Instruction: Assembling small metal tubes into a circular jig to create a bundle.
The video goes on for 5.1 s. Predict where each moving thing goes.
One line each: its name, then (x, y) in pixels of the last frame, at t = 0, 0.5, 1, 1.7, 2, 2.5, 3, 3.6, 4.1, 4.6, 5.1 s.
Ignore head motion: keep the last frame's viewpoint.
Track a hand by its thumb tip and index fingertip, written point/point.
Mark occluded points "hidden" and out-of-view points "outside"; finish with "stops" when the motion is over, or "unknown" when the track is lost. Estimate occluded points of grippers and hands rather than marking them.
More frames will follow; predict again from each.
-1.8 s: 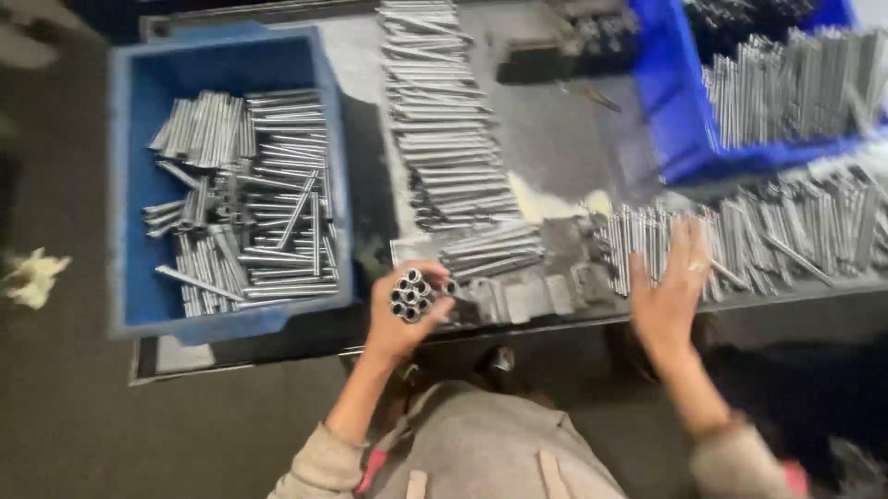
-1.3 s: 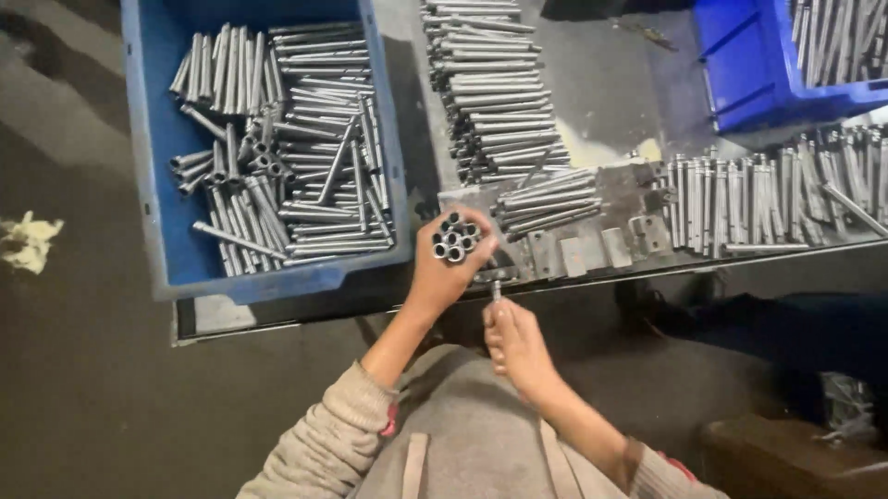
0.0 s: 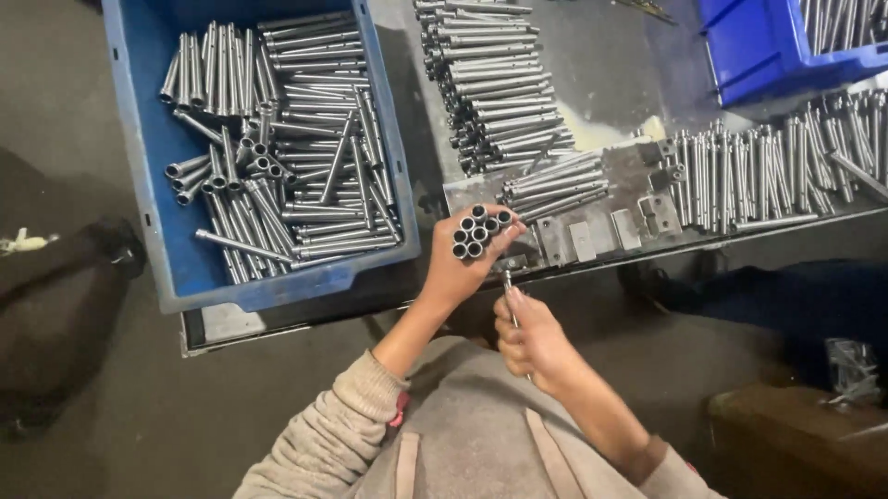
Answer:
bundle of steel tubes: (476, 231) (473, 236) (486, 214) (501, 232) (470, 229) (464, 229) (495, 238) (491, 236) (465, 232) (468, 236) (493, 228)
steel tube: (516, 324) (512, 310) (604, 239) hidden hidden hidden hidden hidden hidden hidden hidden
steel tube: hidden hidden hidden hidden (569, 241) (501, 322) (602, 253) hidden hidden hidden hidden
steel tube: hidden hidden hidden hidden hidden hidden hidden hidden (500, 309) (486, 347) (589, 237)
left hand: (521, 223)/(518, 215) (516, 227)/(509, 221) (520, 212)/(507, 214) (551, 233)/(536, 215) (515, 219)/(498, 212) (509, 222)/(497, 213) (535, 222)/(525, 210) (528, 216)/(524, 198) (505, 218)/(504, 212) (503, 214)/(502, 201) (529, 218)/(526, 207)
right hand: (510, 285)/(503, 312) (510, 295)/(511, 334) (577, 248)/(578, 245) (691, 185)/(719, 149) (554, 248)/(540, 256) (498, 281)/(486, 299) (568, 250)/(570, 248) (718, 153)/(752, 118) (508, 288)/(492, 305) (487, 322)/(497, 342) (560, 245)/(566, 243)

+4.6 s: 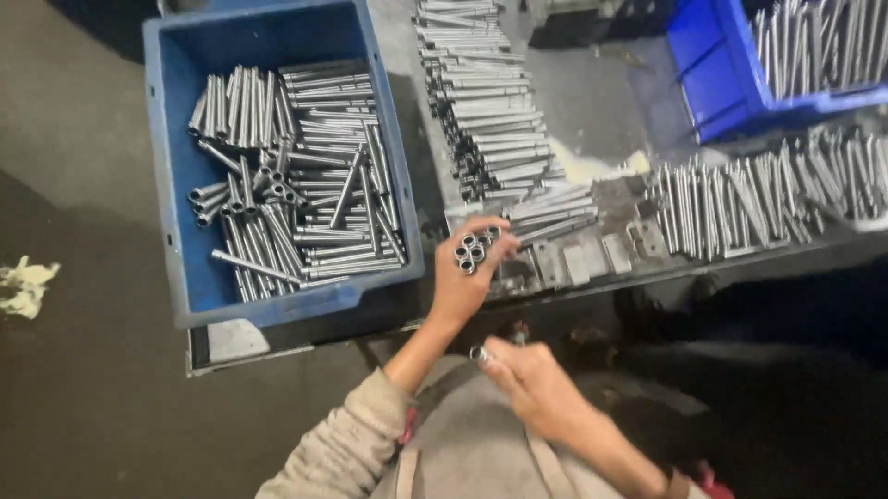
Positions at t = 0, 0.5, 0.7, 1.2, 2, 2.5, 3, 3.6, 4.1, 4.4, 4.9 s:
bundle of steel tubes: (473, 249) (496, 242) (484, 240) (486, 246) (460, 243) (470, 242) (472, 236) (488, 249) (471, 246) stops
steel tube: (490, 360) (584, 254) (630, 273) hidden hidden hidden hidden hidden hidden hidden hidden
steel tube: hidden hidden hidden (519, 245) (510, 337) (524, 320) (596, 262) hidden hidden hidden hidden
steel tube: hidden hidden hidden hidden hidden hidden hidden hidden (504, 320) (505, 335) (588, 261)
left hand: (505, 229)/(504, 217) (529, 234)/(526, 224) (520, 226)/(518, 218) (524, 234)/(517, 223) (500, 225)/(492, 234) (503, 225)/(498, 236) (502, 222)/(503, 219) (518, 240)/(507, 210) (497, 232)/(507, 217) (485, 229)/(505, 230) (497, 226)/(512, 239)
right hand: (490, 335)/(501, 355) (557, 262)/(562, 261) (612, 272)/(612, 263) (514, 248)/(512, 227) (502, 298)/(493, 325) (534, 316)/(523, 313) (561, 268)/(567, 267) (726, 182)/(765, 153) (511, 300)/(499, 319) (498, 296)/(490, 322) (562, 271)/(566, 265)

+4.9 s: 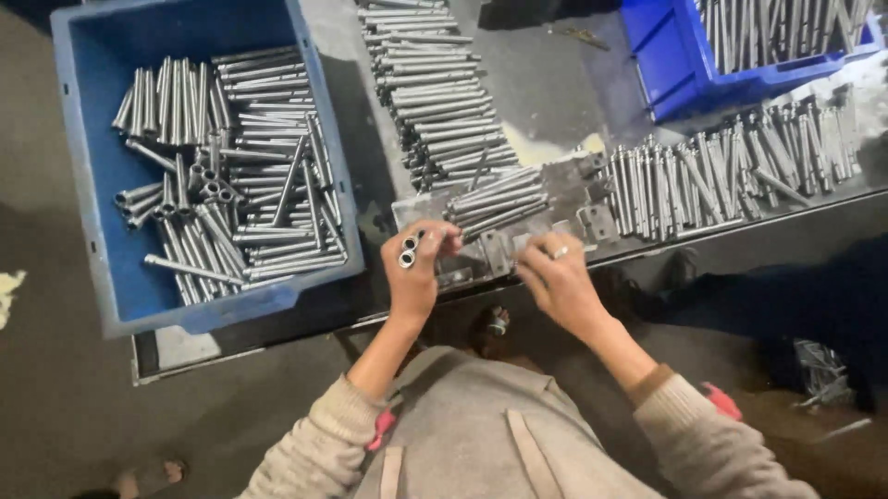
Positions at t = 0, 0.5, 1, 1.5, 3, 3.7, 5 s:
bundle of steel tubes: (411, 249) (420, 244) (397, 265) (408, 258) (400, 265) (407, 246) (422, 249)
steel tube: (547, 259) (685, 183) hidden hidden hidden hidden hidden
steel tube: hidden hidden (499, 249) (449, 334) hidden hidden hidden
steel tube: hidden hidden hidden hidden (486, 245) (456, 341) hidden
left hand: (441, 229)/(461, 241) (442, 226)/(455, 223) (420, 237)/(448, 227) (412, 243)/(455, 231) (419, 248)/(450, 216) (405, 248)/(441, 215) (409, 252)/(451, 214)
right hand: (522, 271)/(525, 264) (645, 202)/(667, 177) (481, 259)/(471, 278) (447, 316)/(451, 349) (466, 260)/(464, 257) (449, 301)/(442, 327) (463, 237)/(456, 225)

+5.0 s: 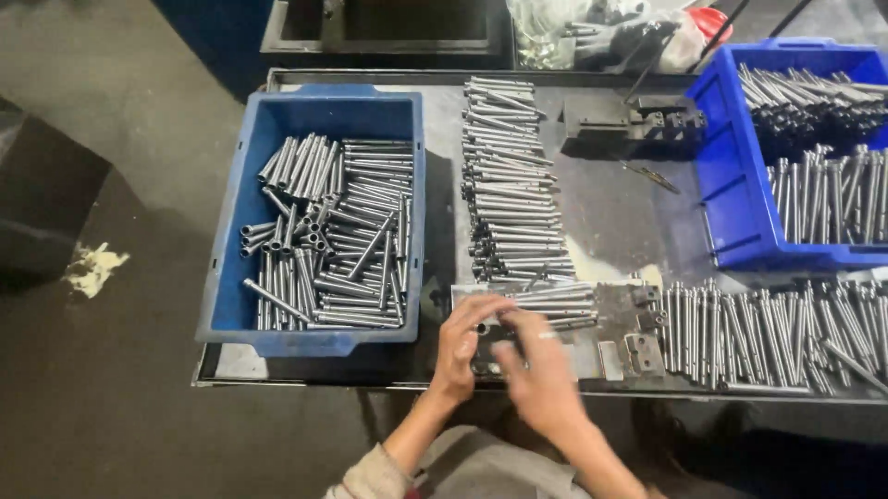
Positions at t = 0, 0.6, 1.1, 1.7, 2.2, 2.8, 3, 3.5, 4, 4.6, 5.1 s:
steel tube: hidden (490, 433) (491, 428) (584, 361) (585, 373) hidden hidden hidden hidden hidden hidden
steel tube: hidden (461, 350) (466, 352) (478, 351) (479, 348) (474, 351) (485, 336) (485, 426) (510, 428) (594, 368) (639, 406)
left hand: (471, 330)/(512, 304) (457, 320)/(503, 321) (460, 318)/(501, 327) (462, 320)/(503, 326) (462, 319)/(501, 326) (460, 318)/(504, 326) (487, 337)/(503, 305) (453, 325)/(494, 311) (460, 326)/(499, 318) (467, 323)/(503, 319) (467, 323)/(494, 316)
right hand: (517, 327)/(513, 314) (487, 395)/(478, 425) (495, 433)/(486, 428) (557, 361)/(560, 362) (557, 376)/(562, 376) (711, 322)/(753, 299) (517, 351)/(511, 331) (484, 393)/(476, 424) (506, 392)/(499, 424) (574, 378)/(569, 365) (620, 400)/(617, 383)

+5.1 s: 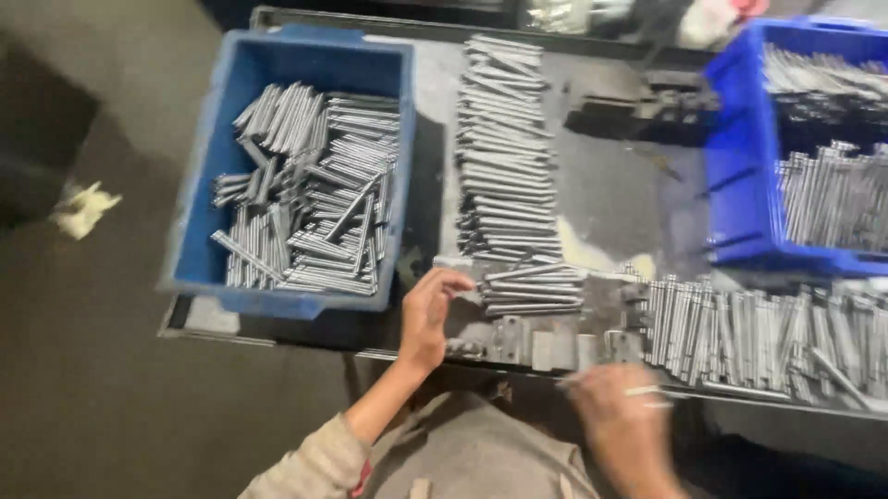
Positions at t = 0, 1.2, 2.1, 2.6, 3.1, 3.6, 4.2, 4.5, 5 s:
large bundle of steel tubes: (284, 119) (283, 121) (284, 127) (276, 124) (260, 112) (435, 231) (443, 277) (454, 282) (445, 283)
steel tube: hidden hidden hidden hidden hidden hidden hidden (491, 299) (455, 390)
left hand: (443, 296)/(475, 291) (286, 247)/(281, 235) (280, 250)/(284, 249) (274, 251)/(281, 253) (280, 254)/(284, 255) (410, 331)/(393, 224) (472, 313)/(463, 261) (483, 318)/(473, 275) (473, 306)/(467, 278)
right hand: (599, 385)/(598, 367) (341, 132)/(246, 115) (317, 147)/(262, 124) (310, 151)/(262, 116) (292, 129)/(248, 95) (402, 259)/(428, 216) (465, 335)/(471, 282) (493, 315)/(490, 296) (457, 360)/(443, 386)

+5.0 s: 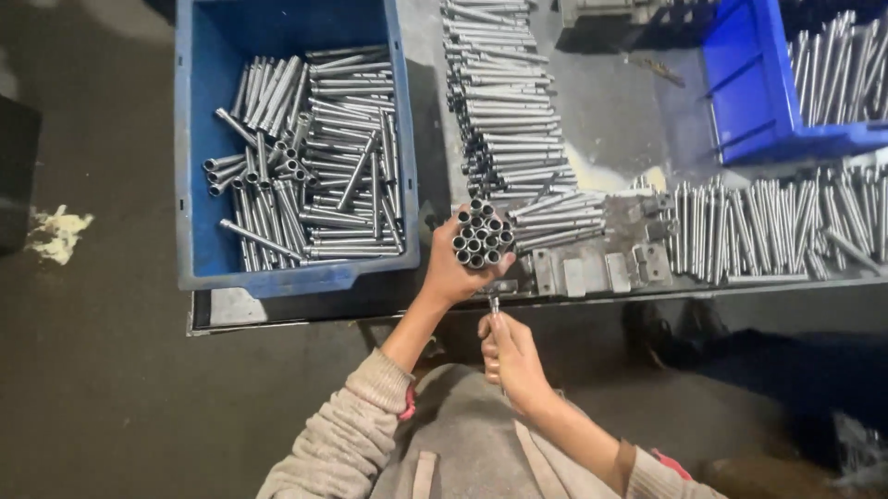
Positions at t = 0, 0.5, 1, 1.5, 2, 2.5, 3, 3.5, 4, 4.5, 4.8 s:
steel tube: (498, 341) (501, 348) (501, 346) (605, 282) (596, 289) (768, 273) hidden hidden hidden hidden hidden
steel tube: hidden hidden hidden hidden hidden hidden (524, 252) (507, 348) (510, 341) (598, 291) hidden
right hand: (495, 312)/(485, 339) (500, 308)/(486, 329) (497, 306)/(491, 332) (575, 292)/(574, 280) (569, 292)/(572, 288) (704, 271)/(712, 263) (514, 265)/(515, 255) (498, 312)/(485, 333) (513, 344)/(502, 331) (565, 294)/(571, 293) (769, 211)/(807, 190)

